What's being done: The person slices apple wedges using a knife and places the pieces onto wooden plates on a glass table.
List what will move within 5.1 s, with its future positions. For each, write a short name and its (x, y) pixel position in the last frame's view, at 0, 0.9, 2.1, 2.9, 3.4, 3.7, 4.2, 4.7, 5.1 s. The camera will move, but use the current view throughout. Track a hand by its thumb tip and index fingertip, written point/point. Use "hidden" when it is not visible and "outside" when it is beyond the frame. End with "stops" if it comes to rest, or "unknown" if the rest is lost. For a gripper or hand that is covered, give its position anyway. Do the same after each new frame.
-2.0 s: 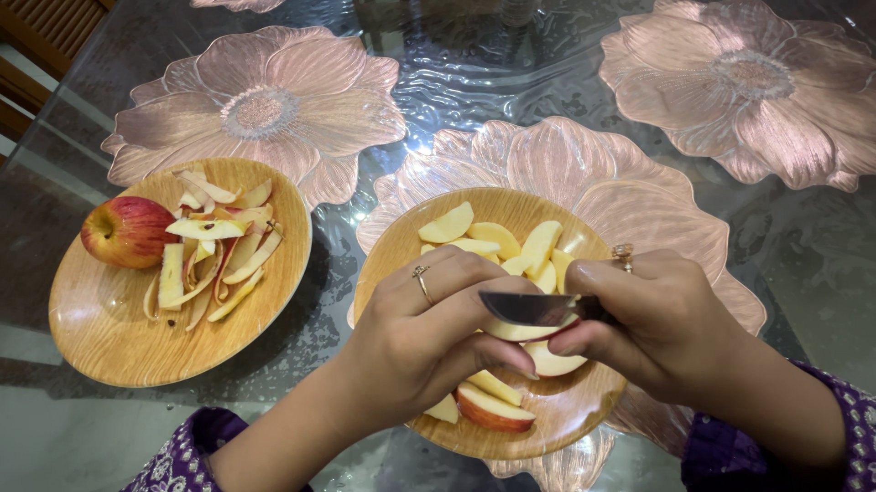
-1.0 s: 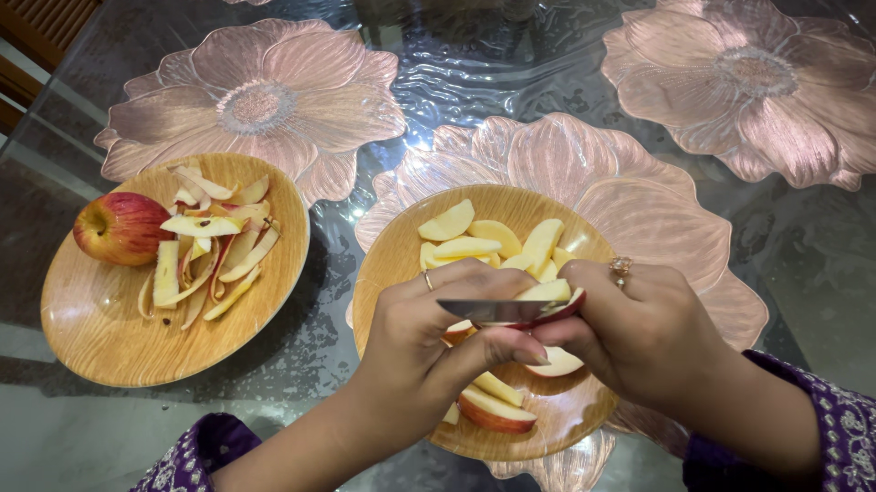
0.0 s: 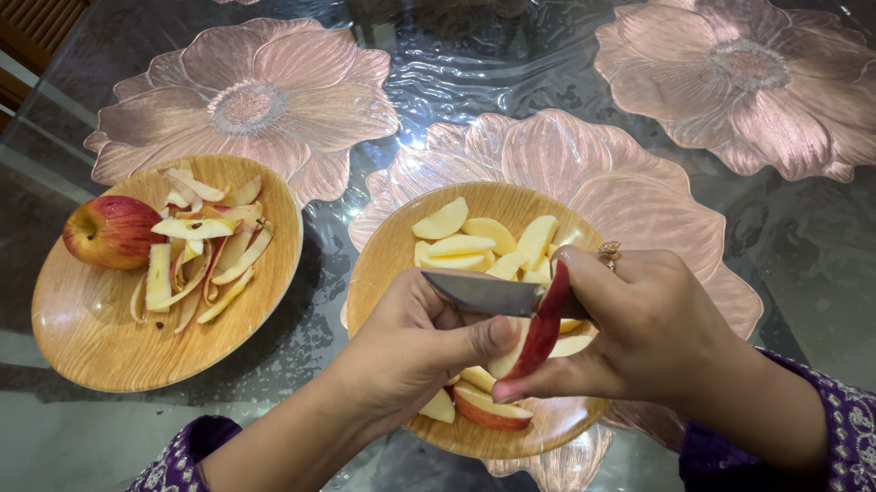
small knife with black handle: (520, 298) (505, 302) (509, 338) (528, 317) (506, 342) (503, 341) (526, 293) (532, 243) (526, 247)
apple wedge: (531, 328) (523, 305) (529, 318) (506, 298) (494, 320) stops
dark red apple peel strip: hidden hidden hidden (576, 267) (549, 295) (526, 313) (317, 260) (183, 226) (183, 226)
apple wedge: (456, 327) (456, 327) (456, 327) (456, 327) (456, 327) (456, 327) (456, 327) (456, 327) (432, 318)
left hand: (508, 329)/(535, 295) (505, 316)/(514, 245) (501, 328)/(514, 276) (503, 320)/(520, 285) (472, 285)/(475, 252) (502, 320)/(514, 262) (188, 201)/(189, 197) (428, 334)/(419, 300) (442, 346)/(443, 302)
right hand: (514, 400)/(577, 312) (505, 403)/(530, 286) (518, 414)/(515, 308) (528, 363)/(563, 270) (519, 370)/(556, 310) (511, 379)/(549, 331) (517, 322)/(555, 297) (532, 268)/(562, 262) (530, 273)/(554, 270)

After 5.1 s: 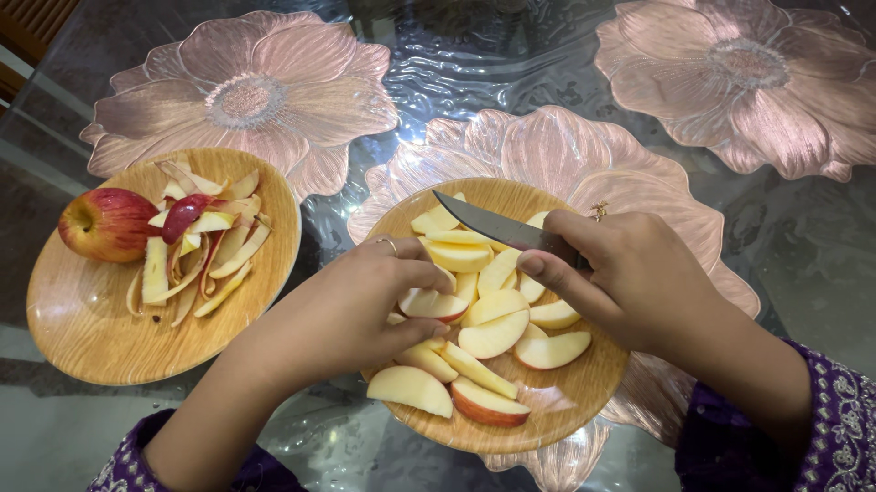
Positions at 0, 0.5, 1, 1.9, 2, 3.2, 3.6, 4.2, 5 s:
small knife with black handle: (527, 238) (532, 227) (541, 205) (536, 226) (532, 242) (534, 245) (529, 256) (532, 241) (531, 255)
apple wedge: (434, 305) (435, 303) (445, 267) (509, 277) (511, 290) (514, 283) (512, 285) (518, 276) (521, 282)
left hand: (443, 335)/(444, 293) (435, 329)/(438, 288) (439, 300)/(428, 266) (480, 309)/(501, 248) (484, 326)/(507, 257) (486, 315)/(498, 267) (488, 317)/(495, 273) (498, 315)/(502, 266) (503, 326)/(503, 277)
right hand: (531, 263)/(554, 262) (520, 277)/(538, 226) (558, 252)/(558, 221) (543, 293)/(545, 288) (543, 309)/(546, 299) (531, 321)/(568, 264) (530, 319)/(567, 267) (530, 306)/(562, 266) (534, 314)/(572, 278)

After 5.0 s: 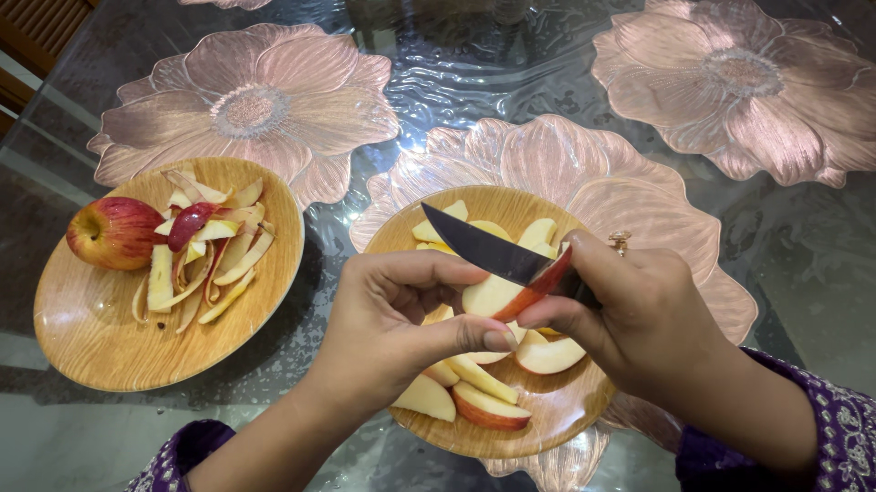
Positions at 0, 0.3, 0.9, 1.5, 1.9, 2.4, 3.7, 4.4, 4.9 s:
small knife with black handle: (523, 265) (525, 258) (509, 270) (498, 267) (498, 271) (514, 293) (502, 319) (524, 299) (506, 317)
apple wedge: (509, 294) (511, 292) (504, 293) (506, 288) (508, 290) (528, 322) (506, 302) (507, 285) (430, 309)
red-orange apple peel strip: hidden hidden hidden hidden hidden hidden (532, 285) (561, 262) (523, 283)
left hand: (496, 336)/(496, 287) (499, 342)/(498, 279) (500, 333)/(498, 298) (499, 325)/(497, 290) (493, 317)/(494, 286) (500, 325)/(521, 250) (490, 325)/(501, 268) (474, 301)/(495, 280) (418, 266)/(448, 271)
right hand: (527, 324)/(564, 287) (529, 320)/(572, 281) (521, 322)/(571, 289) (517, 316)/(553, 270) (520, 314)/(525, 279) (511, 406)/(522, 274) (512, 379)/(559, 301) (519, 354)/(556, 249) (517, 354)/(520, 304)

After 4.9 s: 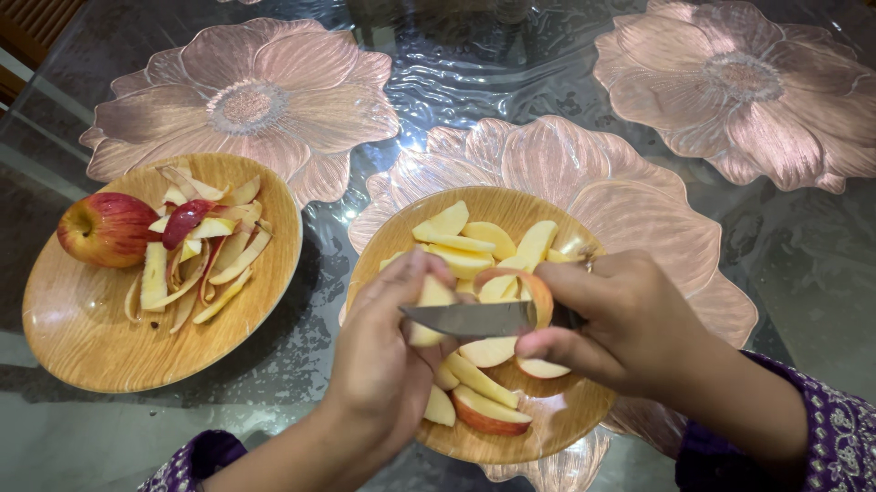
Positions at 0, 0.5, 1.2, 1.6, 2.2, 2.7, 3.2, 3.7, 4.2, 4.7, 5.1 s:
small knife with black handle: (509, 318) (516, 306) (516, 267) (510, 264) (537, 250) (531, 250) (528, 261) stops
apple wedge: (431, 309) (434, 313) (416, 269) stops
red-orange apple peel strip: (527, 284) (540, 286) (238, 219) (212, 261) (173, 324) stops
left hand: (421, 265)/(451, 271) (486, 327)/(522, 290) (336, 262)/(323, 251) (178, 281)/(139, 262) (469, 428)/(501, 394) (512, 440)/(513, 412) outside/(529, 461) outside/(522, 480) outside/(509, 468) (477, 426)/(460, 362) (516, 366)/(477, 354)
right hand: (520, 356)/(523, 305) (533, 338)/(538, 335) (511, 305)/(538, 297) (499, 301)/(537, 283) (519, 285)/(550, 245) (521, 292)/(551, 255) (515, 301)/(549, 268) stops

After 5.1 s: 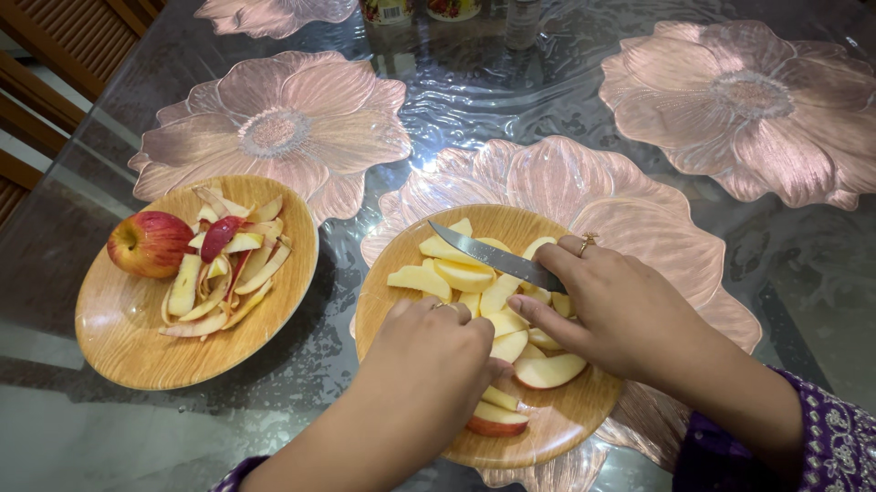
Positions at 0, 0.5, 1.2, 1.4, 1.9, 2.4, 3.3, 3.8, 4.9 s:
small knife with black handle: (523, 268) (529, 261) (549, 220) (559, 228) (557, 253) (555, 259) (544, 280) (540, 276) (531, 279)
apple wedge: (508, 347) (509, 345) (506, 265) (510, 259) (508, 294) (510, 308) (517, 309) (521, 305) (519, 297)
left hand: (509, 370)/(473, 359) (498, 369)/(482, 335) (482, 270)/(502, 242) (477, 265)/(493, 216) (483, 323)/(504, 265) (482, 344)/(506, 288) (495, 349)/(513, 296) (497, 342)/(513, 297) (501, 338)/(508, 295)
right hand: (512, 308)/(543, 272) (515, 298)/(550, 268) (549, 256)/(569, 258) (581, 233)/(566, 274) (553, 311)/(533, 287) (555, 320)/(534, 287) (554, 315)/(567, 307) (544, 321)/(556, 304) (537, 329)/(535, 302)

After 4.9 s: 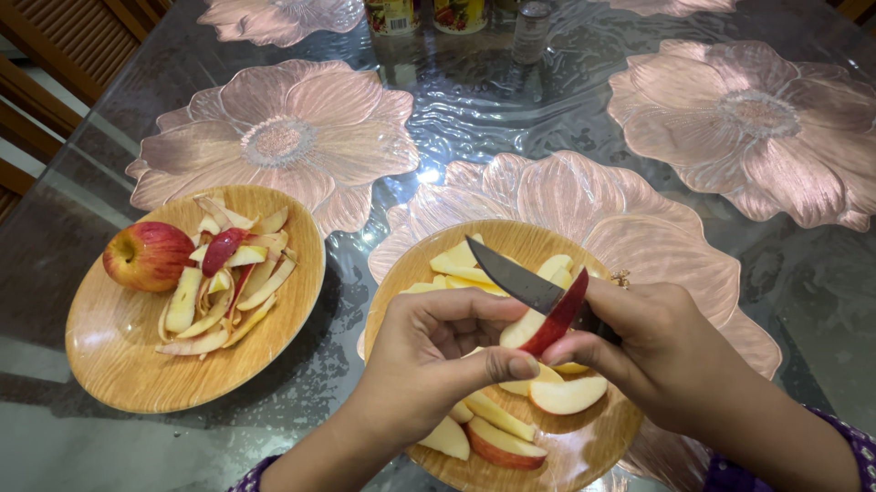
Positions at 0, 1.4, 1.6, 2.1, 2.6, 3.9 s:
small knife with black handle: (550, 299) (549, 322) (549, 327) (550, 344) (548, 337) (543, 341)
apple wedge: (545, 323) (548, 352) (555, 356) (562, 373) (561, 366) (556, 358)
left hand: (522, 363)/(527, 316) (516, 346)/(532, 282) (527, 370)/(550, 295) (529, 376)/(551, 317) (529, 368)/(549, 318) (520, 349)/(546, 316)
right hand: (557, 353)/(553, 323) (581, 360)/(551, 358) (564, 454)/(540, 341) (557, 457)/(522, 308) (554, 445)/(527, 311) (549, 426)/(531, 319)

